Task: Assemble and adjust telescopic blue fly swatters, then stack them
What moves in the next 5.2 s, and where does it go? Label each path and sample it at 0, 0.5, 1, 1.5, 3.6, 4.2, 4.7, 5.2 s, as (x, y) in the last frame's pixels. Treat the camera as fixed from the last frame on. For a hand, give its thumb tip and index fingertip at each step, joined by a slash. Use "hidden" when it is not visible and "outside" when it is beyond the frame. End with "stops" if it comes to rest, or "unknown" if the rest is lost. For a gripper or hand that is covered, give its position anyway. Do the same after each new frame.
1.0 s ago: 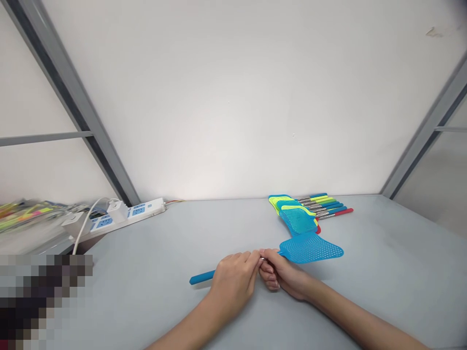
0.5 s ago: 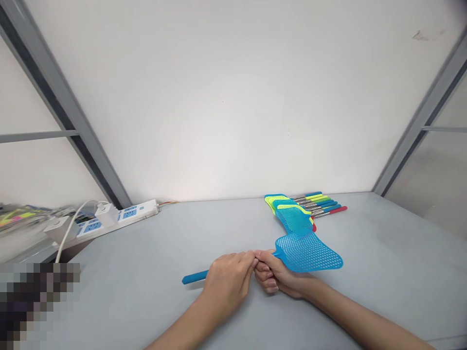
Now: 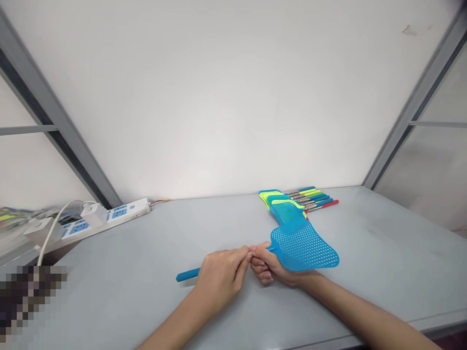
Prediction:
blue telescopic fly swatter: (299, 249) (301, 249) (302, 249) (304, 247) (311, 232) (314, 244) stops
left hand: (248, 257)/(244, 268) (249, 255)/(243, 270) (249, 254)/(241, 271) (249, 254)/(240, 271) (247, 260)/(243, 271) (253, 267)/(261, 271) (251, 265)/(259, 265) (250, 264)/(257, 266)
right hand: (249, 247)/(263, 263) (255, 247)/(269, 263) (254, 247)/(271, 261) (256, 246)/(273, 262) (261, 239)/(278, 260) (250, 250)/(262, 279) (251, 249)/(265, 271) (250, 249)/(262, 270)

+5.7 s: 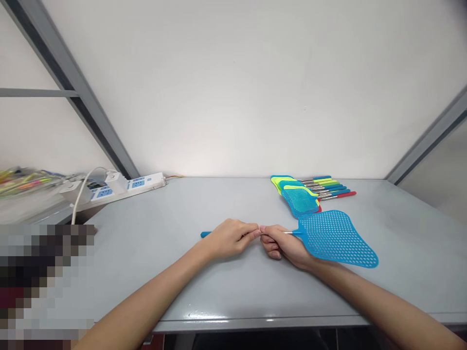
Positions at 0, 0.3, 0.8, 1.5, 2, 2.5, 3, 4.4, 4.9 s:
blue telescopic fly swatter: (330, 238) (331, 238) (333, 235) (334, 233) (335, 233) (339, 222) (360, 235) stops
left hand: (259, 234)/(253, 245) (258, 232)/(247, 243) (254, 229)/(240, 238) (249, 227)/(235, 236) (247, 228)/(232, 236) (252, 232)/(244, 244) (260, 241)/(252, 252) (262, 245)/(260, 252) (262, 245)/(258, 253)
right hand: (261, 228)/(272, 240) (262, 227)/(275, 239) (264, 225)/(280, 236) (267, 224)/(281, 234) (268, 223)/(282, 234) (270, 222)/(285, 239) (262, 235)/(275, 253) (262, 236)/(272, 258) (262, 235)/(270, 258)

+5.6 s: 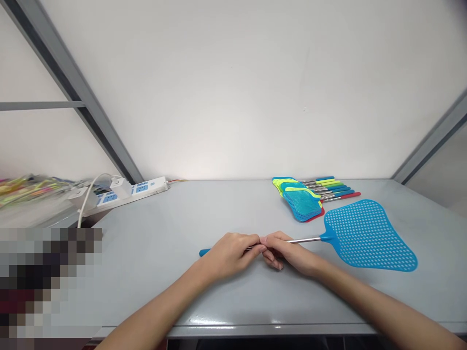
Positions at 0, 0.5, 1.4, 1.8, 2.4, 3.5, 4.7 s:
blue telescopic fly swatter: (363, 237) (359, 240) (355, 249) (354, 249) (355, 249) (357, 243) (376, 236)
left hand: (262, 248)/(260, 256) (260, 245)/(253, 254) (259, 230)/(251, 235) (256, 226)/(248, 233) (255, 227)/(248, 233) (255, 229)/(242, 235) (260, 240)/(252, 246)
right hand: (263, 239)/(273, 261) (262, 239)/(273, 250) (266, 227)/(275, 239) (266, 226)/(276, 236) (268, 226)/(277, 237) (268, 225)/(277, 239) (263, 230)/(266, 250)

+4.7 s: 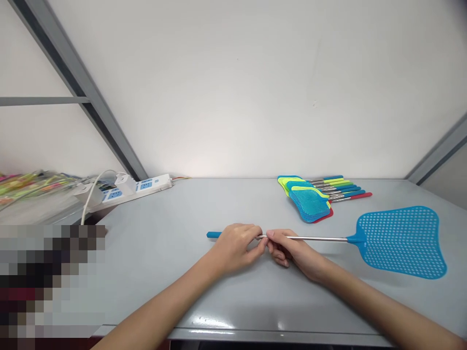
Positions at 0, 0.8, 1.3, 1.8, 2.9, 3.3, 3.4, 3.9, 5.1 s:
blue telescopic fly swatter: (397, 241) (397, 255) (403, 259) (405, 259) (410, 241) (420, 242) (417, 236) stops
left hand: (266, 241)/(258, 247) (268, 230)/(256, 237) (268, 229)/(253, 235) (267, 228)/(252, 235) (261, 231)/(248, 238) (264, 236)/(257, 243) (265, 238)/(262, 243) (266, 238)/(265, 243) (267, 241)/(266, 246)
right hand: (269, 231)/(272, 251) (273, 226)/(283, 240) (274, 225)/(285, 238) (274, 225)/(285, 237) (277, 224)/(291, 242) (270, 229)/(282, 247) (270, 228)/(279, 247) (271, 227)/(277, 247) (270, 229)/(275, 252)

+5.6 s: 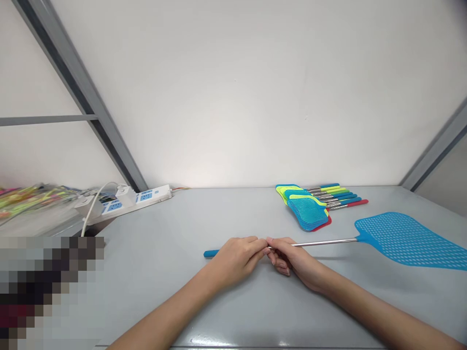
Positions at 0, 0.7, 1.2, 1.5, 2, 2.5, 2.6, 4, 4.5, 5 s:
blue telescopic fly swatter: (402, 240) (394, 236) (399, 237) (401, 236) (402, 235) (414, 258) (418, 261) (428, 287) stops
left hand: (265, 251)/(264, 258) (266, 250)/(269, 246) (265, 249)/(266, 250) (265, 248)/(264, 253) (265, 248)/(265, 254) (264, 238)/(252, 249) (264, 237)/(252, 248) (260, 234)/(249, 252) (258, 233)/(246, 250) (258, 233)/(242, 242)
right hand: (269, 238)/(274, 261) (271, 235)/(275, 257) (270, 237)/(279, 257) (270, 237)/(282, 256) stops

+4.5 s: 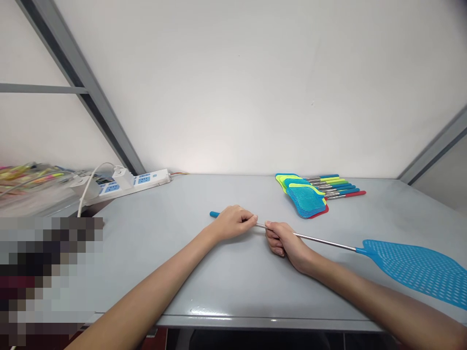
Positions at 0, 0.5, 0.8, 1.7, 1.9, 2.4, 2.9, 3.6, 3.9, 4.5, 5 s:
left hand: (256, 218)/(244, 233) (255, 217)/(240, 226) (254, 216)/(238, 225) (253, 216)/(235, 220) (252, 216)/(234, 220) (251, 213)/(233, 218) (249, 211)/(232, 216) (246, 208)/(230, 215) (245, 208)/(229, 215) stops

